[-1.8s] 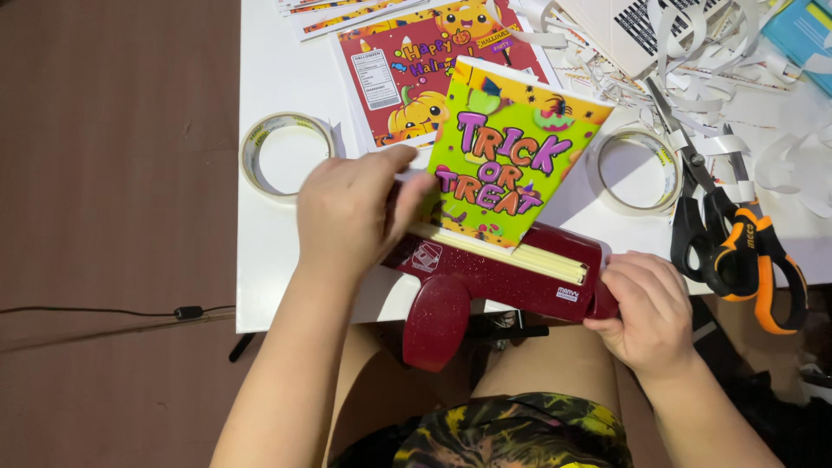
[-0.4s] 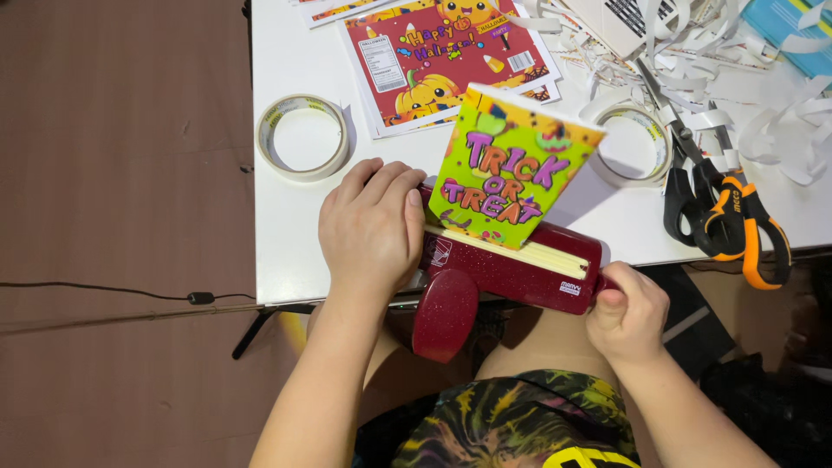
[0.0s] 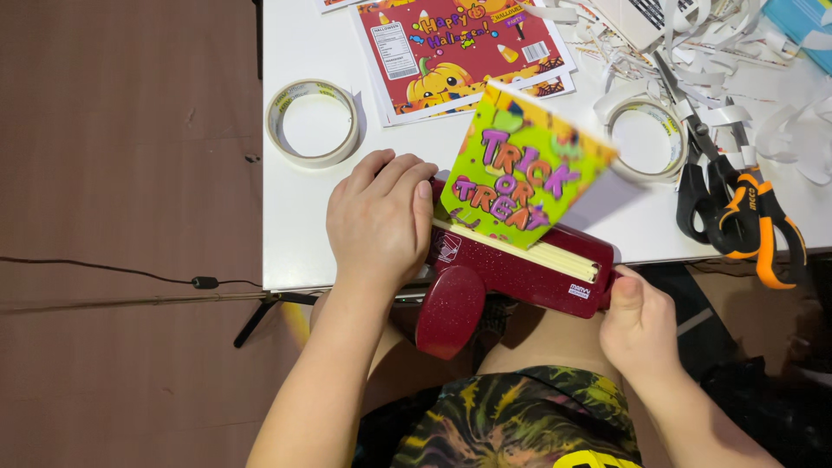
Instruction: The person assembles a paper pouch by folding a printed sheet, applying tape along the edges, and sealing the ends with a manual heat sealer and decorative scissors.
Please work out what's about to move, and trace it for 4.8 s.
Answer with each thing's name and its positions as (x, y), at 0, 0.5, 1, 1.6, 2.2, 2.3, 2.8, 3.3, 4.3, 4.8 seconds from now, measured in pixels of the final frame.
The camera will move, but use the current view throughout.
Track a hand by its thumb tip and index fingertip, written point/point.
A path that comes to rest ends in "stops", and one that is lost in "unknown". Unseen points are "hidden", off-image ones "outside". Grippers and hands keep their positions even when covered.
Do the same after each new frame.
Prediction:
green Trick or Treat paper pouch: (517, 169) (520, 185) (520, 204) (533, 153) (533, 164) (531, 162) (531, 154) (521, 171) (544, 126) (535, 102)
maroon hand sealer (crimper): (487, 257) (488, 263) (470, 271) (483, 257) (476, 248) (478, 245) (482, 245) (484, 244) (496, 233) (502, 219)
left hand: (423, 182)/(432, 169) (416, 185)/(430, 171) (424, 180)/(432, 172) (431, 162)/(437, 161) (438, 147)/(439, 154) (436, 146)/(439, 154) (432, 146)/(437, 150) (432, 148)/(444, 151) (440, 130)/(447, 135) (460, 157)/(448, 140)
right hand: (625, 270)/(599, 263) (630, 280)/(598, 297) (631, 317)/(618, 295) (638, 270)/(606, 311) (593, 322)/(592, 286) (593, 318)/(593, 284) (599, 318)/(605, 280) (602, 306)/(579, 307) (620, 290)/(612, 267) (651, 260)/(634, 212)

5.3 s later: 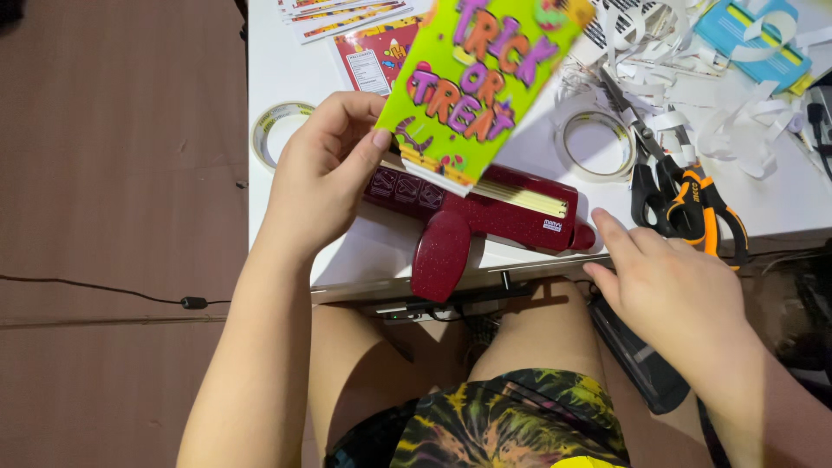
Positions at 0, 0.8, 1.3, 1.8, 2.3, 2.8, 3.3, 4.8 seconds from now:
green Trick or Treat paper pouch: (476, 81) (517, 356) (522, 338) (529, 233) (562, 159) (508, 114) (508, 125) (494, 175)
left hand: (388, 136)/(394, 118) (521, 299)/(539, 232) (492, 300)/(482, 193) (475, 262)/(453, 188) (477, 225)/(469, 213) (395, 164)/(412, 146) (393, 175)/(413, 156) (428, 199)/(412, 196)
right hand: (595, 272)/(602, 214) (527, 319)/(524, 316) (547, 291)/(534, 290) (555, 280)/(557, 233) (555, 227)/(597, 172) (523, 178)/(547, 130) (511, 181)/(534, 150) (504, 203)/(507, 186)

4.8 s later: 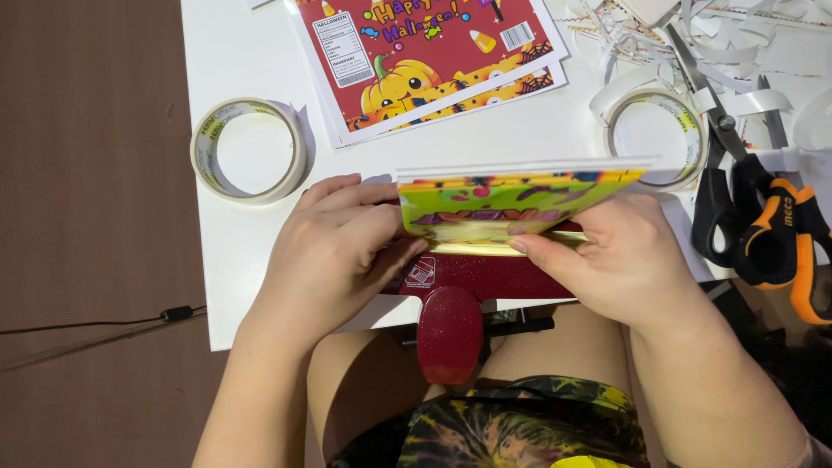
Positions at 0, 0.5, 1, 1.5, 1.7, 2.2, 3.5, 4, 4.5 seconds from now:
green Trick or Treat paper pouch: (507, 202) (521, 209) (523, 224) (534, 183) (543, 190) (541, 166) (517, 191) (530, 197) (546, 190)
left hand: (418, 237)/(395, 235) (419, 236)/(402, 232) (417, 236)/(395, 243) (415, 238)/(418, 216) (413, 233)/(413, 216) (403, 230)/(410, 208) (415, 232)/(417, 223) (430, 230)/(407, 233) (432, 230)/(411, 234)
right hand: (521, 235)/(525, 213) (536, 237)/(537, 224) (536, 234)/(537, 236) (541, 237)/(555, 214) (536, 239)/(546, 212) (548, 237)/(579, 186) (544, 239)/(562, 200) (537, 235)/(535, 211) (553, 232)/(540, 206)

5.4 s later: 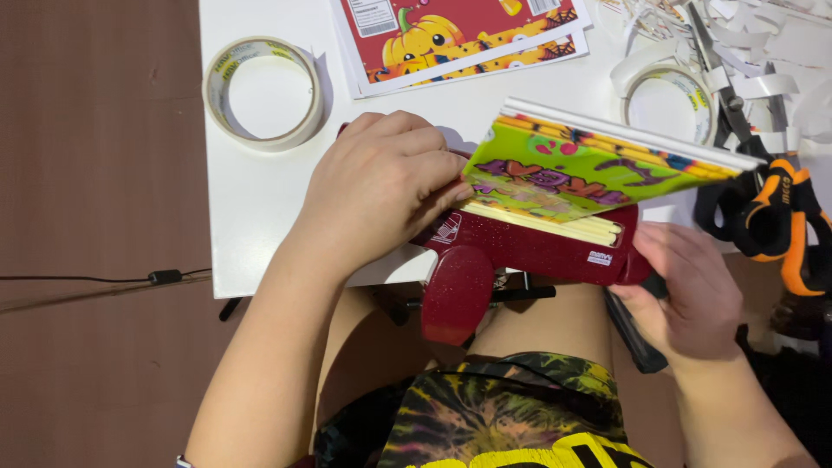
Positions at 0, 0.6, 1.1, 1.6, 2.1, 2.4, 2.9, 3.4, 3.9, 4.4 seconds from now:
green Trick or Treat paper pouch: (585, 166) (596, 177) (594, 179) (584, 191) (578, 190) (570, 209) (584, 180) (577, 192) (572, 187) (579, 144)
maroon hand sealer (crimper): (484, 231) (479, 256) (482, 265) (489, 257) (481, 253) (483, 255) (482, 247) (486, 252) (476, 254) (484, 228)
left hand: (469, 184)/(452, 178) (403, 155)/(420, 123) (411, 157)/(425, 134) (410, 158)/(423, 132) (399, 159)/(419, 131) (399, 157)/(416, 131) (399, 152)/(420, 127) (408, 149)/(425, 128) (409, 139)/(433, 123) (402, 127)/(417, 111)
right hand: (615, 287)/(635, 238) (579, 379)/(600, 297) (596, 387)/(584, 323) (638, 344)/(594, 366) (595, 351)/(608, 320) (598, 347)/(612, 307) (587, 350)/(611, 311) (620, 336)/(595, 352) (576, 367)/(586, 336) (632, 294)/(630, 286)

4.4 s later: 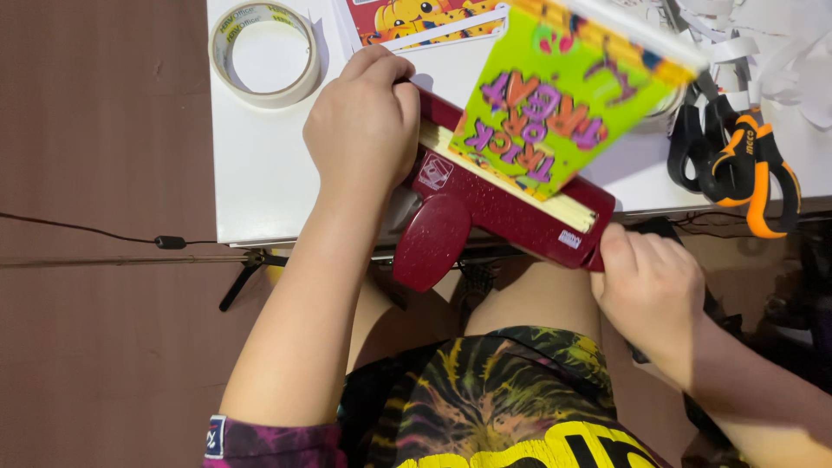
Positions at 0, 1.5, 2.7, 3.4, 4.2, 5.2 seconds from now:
green Trick or Treat paper pouch: (559, 101) (389, 36) (408, 268) (405, 283) (407, 287) (406, 295)
maroon hand sealer (crimper): (474, 186) (470, 121) stops
black-handled pinking shears: (702, 81) (702, 81) (702, 81) (725, 122) (797, 224) (550, 369)
left hand: (397, 87)/(410, 75) (456, 110)/(427, 87) (467, 312)/(444, 249) (472, 336)/(460, 276) (477, 336)/(459, 270) (488, 329)/(496, 289)
right hand: (614, 247)/(611, 239) (704, 195)/(771, 137) (692, 160)/(730, 144) (763, 190)/(710, 178) outside/(646, 256) outside/(522, 394)

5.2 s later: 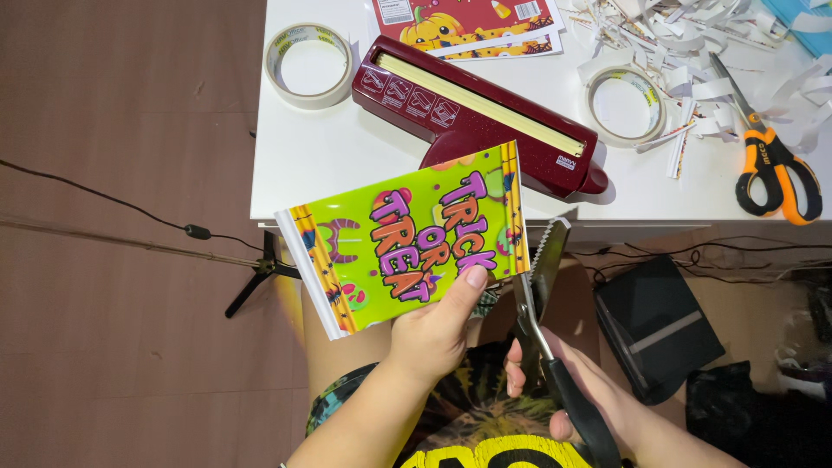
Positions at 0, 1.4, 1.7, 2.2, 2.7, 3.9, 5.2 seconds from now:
green Trick or Treat paper pouch: (410, 238) (376, 223) (406, 204) (424, 132) (526, 75) (588, 35) (533, 97)
maroon hand sealer (crimper): (473, 117) (473, 117) (473, 117) (473, 117) (473, 117) (485, 129) (476, 144)
black-handled pinking shears: (533, 319) (637, 263) (703, 194) (722, 142) (704, 114) (701, 88) (701, 88)
left hand: (478, 270)/(488, 242) (445, 265)/(419, 208) (446, 265)/(441, 232) (430, 219)/(418, 160) (447, 124)/(477, 97) (468, 110)/(449, 56) (463, 131)/(443, 80)
right hand: (561, 420)/(509, 361) (652, 384)/(587, 300) (666, 279)/(691, 244) (695, 213)/(736, 213) (707, 185)/(741, 169) (569, 94)/(574, 89) (549, 117)/(549, 107)

